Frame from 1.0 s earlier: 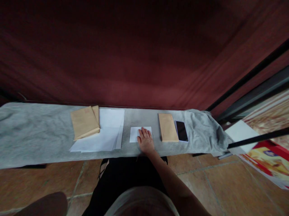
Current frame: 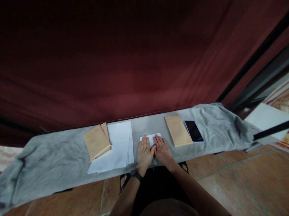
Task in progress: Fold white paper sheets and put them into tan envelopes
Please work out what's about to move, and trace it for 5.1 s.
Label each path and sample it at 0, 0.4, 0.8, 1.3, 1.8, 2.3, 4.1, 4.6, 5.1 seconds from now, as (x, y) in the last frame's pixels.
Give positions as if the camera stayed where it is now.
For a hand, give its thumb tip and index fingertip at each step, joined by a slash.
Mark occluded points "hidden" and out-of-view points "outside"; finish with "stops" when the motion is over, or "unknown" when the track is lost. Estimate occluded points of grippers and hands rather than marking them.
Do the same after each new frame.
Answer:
left hand: (153, 146)/(148, 138) (151, 146)/(145, 138) (152, 144)/(150, 135) (148, 144)/(142, 137) (148, 144)/(142, 137) (145, 146)/(140, 138) (145, 145)/(143, 139) (146, 141)/(144, 136) (146, 146)/(141, 135)
right hand: (155, 147)/(153, 138) (157, 147)/(157, 138) (155, 145)/(154, 137) (159, 144)/(160, 136) (153, 146)/(153, 137) (159, 147)/(161, 138) (159, 147)/(161, 138) (158, 143)/(154, 137) (164, 142)/(163, 136)

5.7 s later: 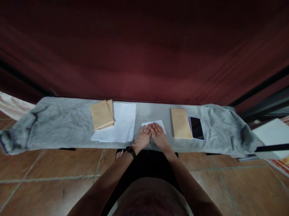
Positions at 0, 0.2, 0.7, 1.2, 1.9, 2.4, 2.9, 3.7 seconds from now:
left hand: (150, 135)/(153, 129) (152, 137)/(153, 128) (154, 137)/(154, 127) (154, 138)/(153, 128) (153, 136)/(152, 127) (151, 133)/(148, 124) (150, 137)/(153, 131) (148, 134)/(146, 126)
right hand: (153, 131)/(152, 125) (153, 130)/(153, 124) (157, 129)/(159, 122) (152, 130)/(152, 124) (156, 131)/(158, 123) (159, 132)/(161, 125) (153, 127)/(154, 121) (156, 130)/(158, 122)

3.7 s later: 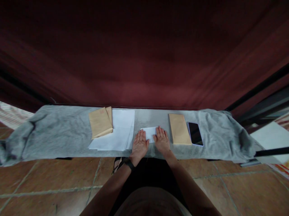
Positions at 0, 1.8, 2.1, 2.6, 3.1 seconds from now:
tan envelope: (100, 122) (126, 137) (129, 139) (138, 146) (144, 156)
left hand: (147, 141)/(144, 132) (138, 148)/(133, 151) (146, 153)/(144, 153) (145, 159)/(143, 159) (151, 167)/(151, 148)
right hand: (155, 136)/(157, 129) (155, 138)/(155, 132) (149, 144)/(147, 139) (153, 149)/(148, 148) (161, 155)/(156, 152)

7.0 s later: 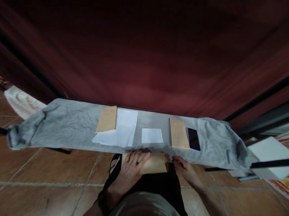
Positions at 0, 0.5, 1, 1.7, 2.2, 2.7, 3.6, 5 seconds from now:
folded white paper sheet: (152, 136) (151, 135) (151, 135) (154, 138) (156, 148) (156, 148) (158, 149) hidden
tan envelope: (145, 163) (126, 155) (127, 155) (126, 155) (129, 158) (135, 157) (138, 157) (152, 131)
left hand: (137, 169)/(149, 154) (125, 162)/(126, 146) (127, 163)/(125, 147) (128, 162)/(124, 146) (131, 164)/(129, 147) (136, 164)/(135, 146) (139, 163)/(138, 146) (149, 143)/(149, 139)
right hand: (172, 157)/(169, 154) (158, 137)/(162, 133) (158, 138)/(160, 135) (163, 141)/(162, 141) (162, 147)/(162, 151) unknown

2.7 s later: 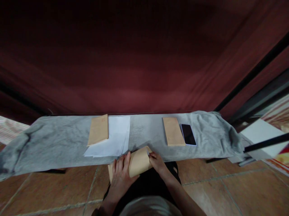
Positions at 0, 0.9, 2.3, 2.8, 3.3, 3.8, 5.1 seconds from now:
tan envelope: (131, 164) (134, 163) (146, 134) stops
left hand: (133, 172)/(129, 153) (136, 169)/(133, 152) (144, 147)/(143, 143) (140, 146)/(141, 137) (139, 146)/(142, 141) (151, 129)/(152, 123) (150, 153)/(153, 145)

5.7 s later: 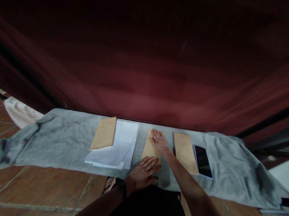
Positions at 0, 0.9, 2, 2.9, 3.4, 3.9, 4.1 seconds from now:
left hand: (155, 181)/(161, 167) (156, 184)/(160, 170) (156, 183)/(159, 171) (153, 175)/(157, 168) (155, 155)/(159, 149) (162, 143)/(164, 137) (161, 143)/(163, 136)
right hand: (151, 139)/(151, 132) (149, 150)/(146, 143) (153, 158)/(151, 149) (156, 163)/(154, 155) (158, 164)/(155, 154) (159, 164)/(154, 157) (160, 164)/(154, 158)

